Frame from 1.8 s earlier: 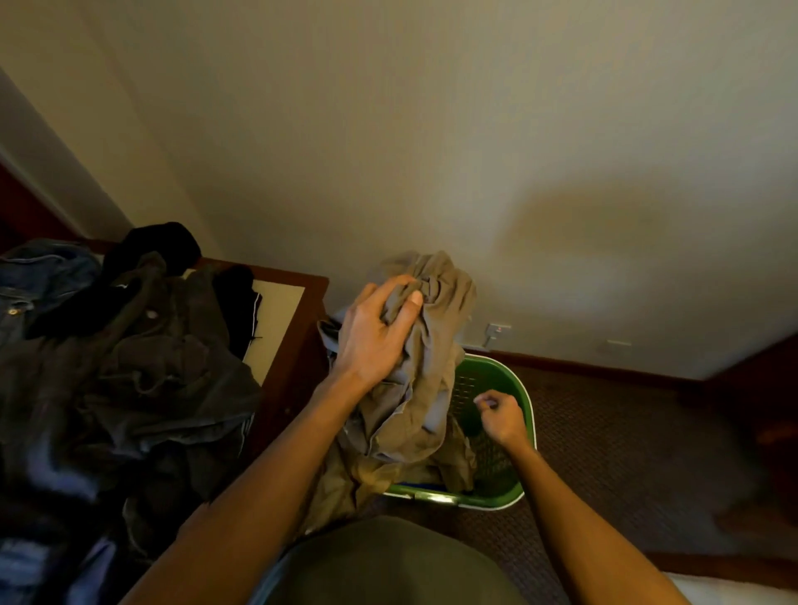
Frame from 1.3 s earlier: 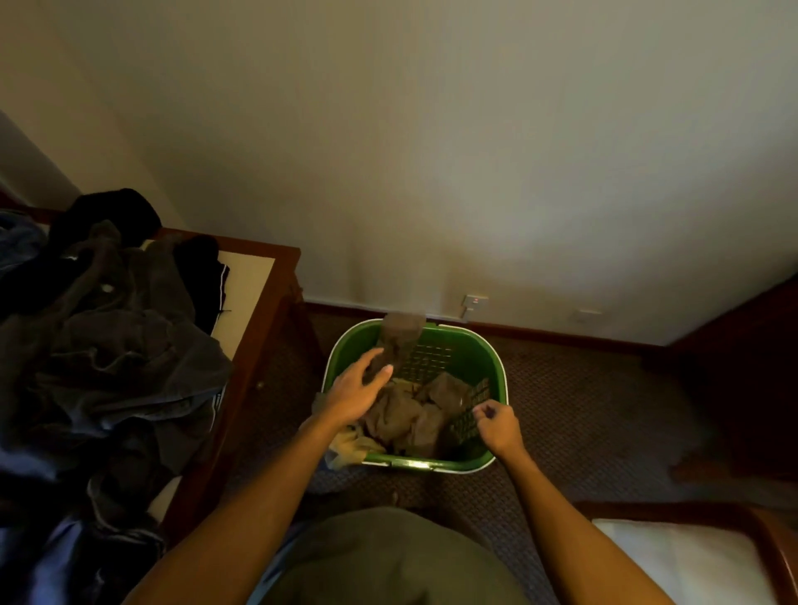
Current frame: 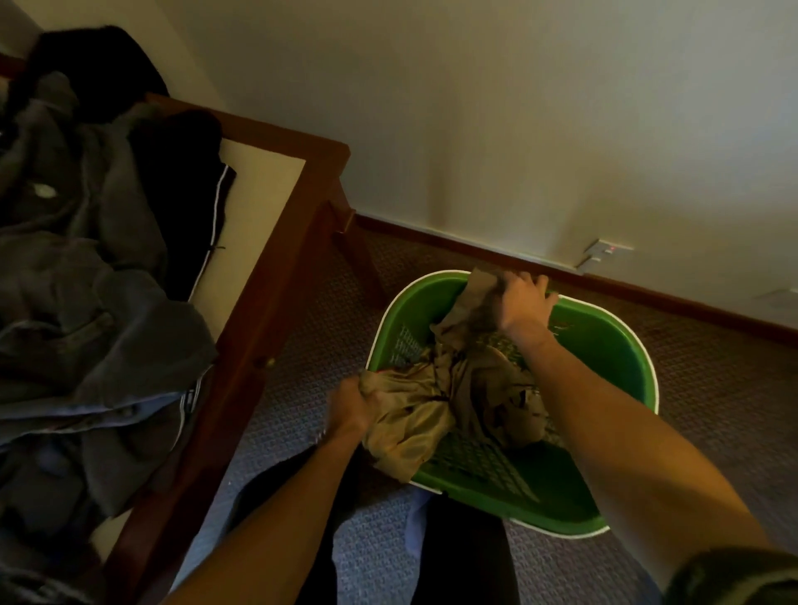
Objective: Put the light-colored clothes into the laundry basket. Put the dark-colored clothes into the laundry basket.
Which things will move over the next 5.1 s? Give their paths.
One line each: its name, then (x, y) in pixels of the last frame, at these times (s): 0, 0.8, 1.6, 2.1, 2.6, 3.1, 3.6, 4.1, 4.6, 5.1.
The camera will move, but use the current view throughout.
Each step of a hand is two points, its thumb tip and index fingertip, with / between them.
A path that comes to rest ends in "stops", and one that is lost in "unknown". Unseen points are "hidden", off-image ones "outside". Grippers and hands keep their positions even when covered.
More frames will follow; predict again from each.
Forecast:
khaki trousers: (443, 393) (434, 424) (469, 415) (469, 415) hidden hidden hidden hidden hidden hidden
left hand: (376, 392)/(369, 388) (547, 440)/(580, 427) (350, 462)/(355, 448) outside outside outside outside outside outside outside
right hand: (501, 307)/(502, 281) (554, 437)/(529, 426) (464, 481)/(457, 479) (32, 499)/(19, 510) outside outside outside outside outside outside

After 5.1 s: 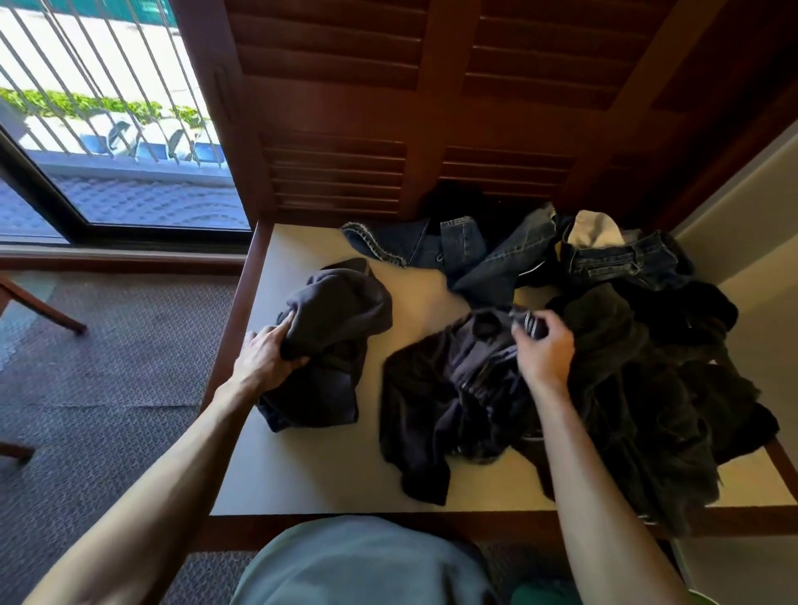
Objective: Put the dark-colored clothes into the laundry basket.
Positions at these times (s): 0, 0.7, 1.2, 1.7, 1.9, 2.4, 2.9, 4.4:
dark garment with white-striped trim: (459, 393) (442, 394) (439, 399) (454, 389) (448, 402) (463, 376) (436, 378) (436, 391)
left hand: (305, 357)/(291, 307) (356, 351)/(321, 298) (446, 430)/(440, 352) (427, 383)/(434, 364) (421, 397)/(424, 350) (442, 335)/(463, 345) (419, 375)/(401, 363) (438, 326)/(428, 321)
right hand: (516, 327)/(526, 321) (410, 410)/(418, 380) (480, 425)/(481, 420) (489, 301)/(478, 309) (487, 359)/(493, 365) (446, 375)/(449, 366) (417, 423)/(425, 396) (447, 431)/(452, 407)

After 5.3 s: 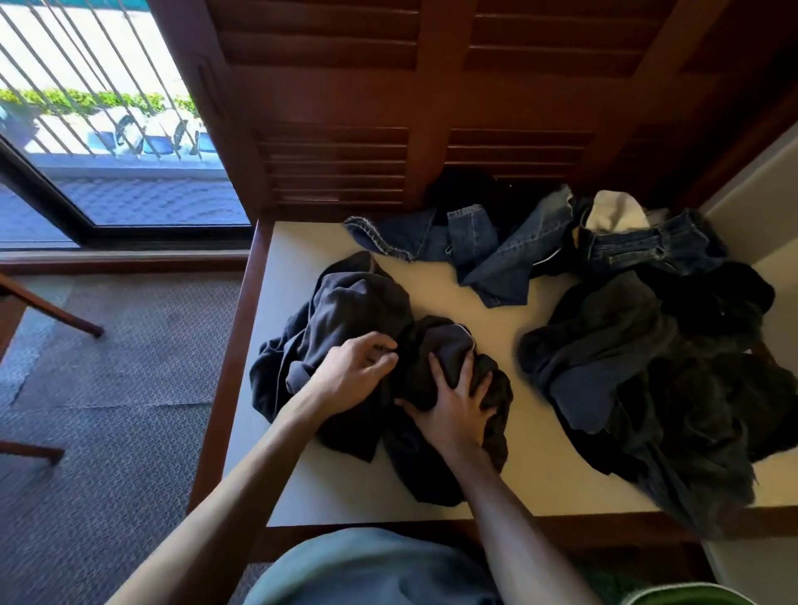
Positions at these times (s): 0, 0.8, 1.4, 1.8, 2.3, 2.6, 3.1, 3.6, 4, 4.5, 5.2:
gray sweatshirt: (334, 343) (340, 345) (399, 392) (506, 405) (777, 588) outside outside outside outside outside hidden
dark garment with white-striped trim: (446, 409) (439, 387) (480, 425) (761, 579) hidden outside outside outside outside hidden hidden
left hand: (398, 356)/(395, 342) (371, 348)/(357, 311) (449, 368)/(431, 345) (620, 418)/(612, 382) outside outside outside outside outside outside (559, 383)/(558, 359)
right hand: (397, 402)/(433, 354) (404, 379)/(423, 356) (465, 364)/(483, 366) (704, 473)/(731, 480) outside outside outside outside outside outside (608, 392)/(622, 391)

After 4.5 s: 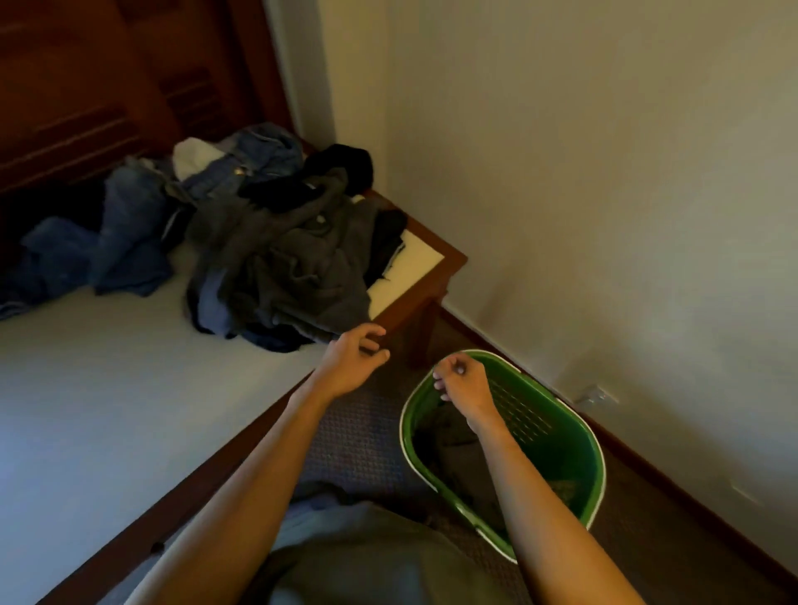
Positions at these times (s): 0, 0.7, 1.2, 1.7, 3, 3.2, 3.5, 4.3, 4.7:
blue jeans: (137, 218) (137, 218) (137, 218) (142, 230) (128, 316) (123, 315) (38, 290) outside (30, 427)
dark olive-gray jacket: (287, 262) (312, 265) (319, 272) (328, 269) stops
left hand: (389, 352)/(386, 335) (153, 317)/(148, 299) (116, 266)/(100, 254) (118, 287)/(124, 278) (95, 356)/(63, 334) (67, 359)/(71, 347) outside/(2, 346) outside outside
right hand: (439, 367)/(440, 376) (216, 295)/(229, 288) (182, 210)/(191, 202) (109, 202)/(146, 188) (144, 251)/(185, 233) (154, 225)/(157, 220) (4, 166)/(12, 161) (62, 485)/(17, 472) (114, 460)/(67, 476)

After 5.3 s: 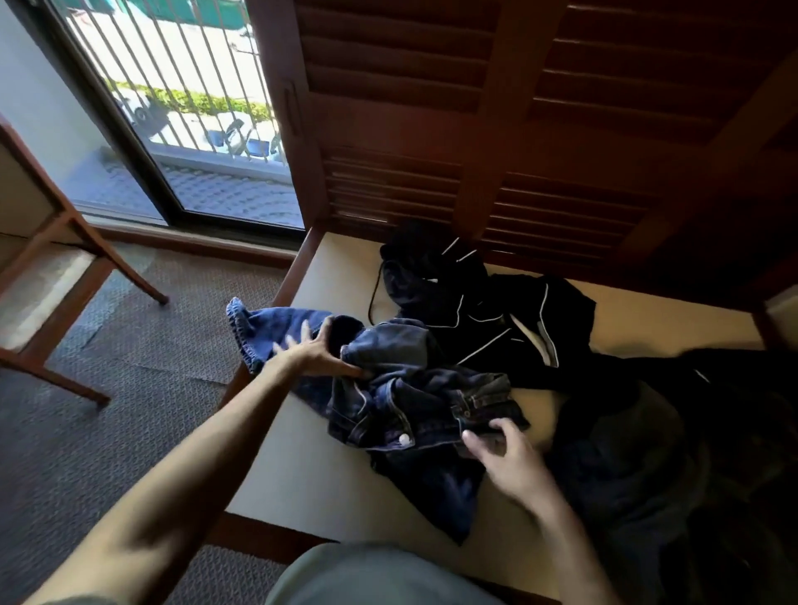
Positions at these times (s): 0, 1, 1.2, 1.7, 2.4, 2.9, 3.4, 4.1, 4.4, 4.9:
blue jeans: (393, 399) (419, 394) (419, 404) (407, 405) (384, 415) (383, 413) (384, 410) (361, 403) (355, 392) (355, 392)
black hoodie with white piping: (484, 312) (484, 312) (484, 312) (484, 312) (481, 307) (465, 303) (471, 314) (509, 393) (514, 404) (513, 401)
left hand: (366, 378)/(326, 320) (385, 408)/(378, 401) (349, 354)/(320, 321) (409, 377)/(382, 344) (395, 380)/(375, 337) (400, 367)/(380, 330) (404, 371)/(380, 321) (427, 359)/(407, 319) (497, 397)/(473, 347) (500, 387)/(497, 379)
right hand: (465, 438)/(480, 426) (412, 430)/(394, 373) (376, 469)/(350, 409) (448, 401)/(468, 375) (475, 336)/(497, 331) (423, 322)/(468, 304) (480, 337)/(483, 329) (472, 443)/(451, 424) (465, 449)/(472, 431) (548, 398)/(530, 400)

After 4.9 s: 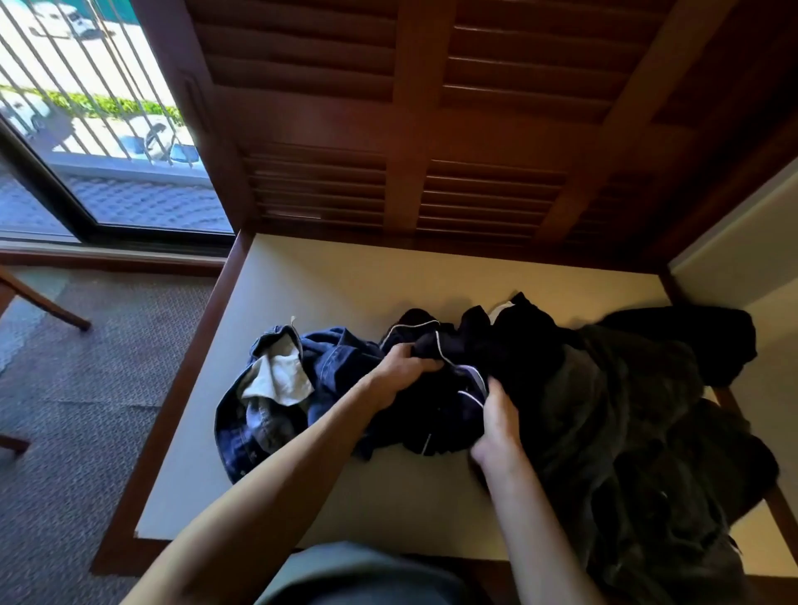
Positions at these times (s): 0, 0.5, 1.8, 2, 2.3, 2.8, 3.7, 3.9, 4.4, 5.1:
blue jeans: (299, 393) (299, 393) (299, 393) (299, 393) (299, 393) (299, 393) (299, 393) (299, 393) (299, 393) (292, 408)
black hoodie with white piping: (455, 380) (469, 352) (460, 350) (463, 352) (463, 346) (470, 342) (452, 349) (453, 355) (444, 369) (422, 372)
left hand: (439, 368)/(437, 361) (415, 350)/(405, 354) (462, 356)/(457, 359) (458, 354)/(445, 373) (442, 316)/(438, 342) (448, 348)/(437, 332) (449, 347)/(454, 315) (456, 336)/(438, 326) (430, 393)/(432, 343) (369, 389)/(322, 334)
right hand: (483, 371)/(468, 377) (430, 426)/(432, 397) (432, 407)/(444, 382) (416, 445)/(441, 397) (438, 377)/(442, 342) (508, 305)/(503, 303) (457, 403)/(466, 367) (447, 414)/(444, 380) (427, 360)/(446, 350) (394, 392)/(444, 352)

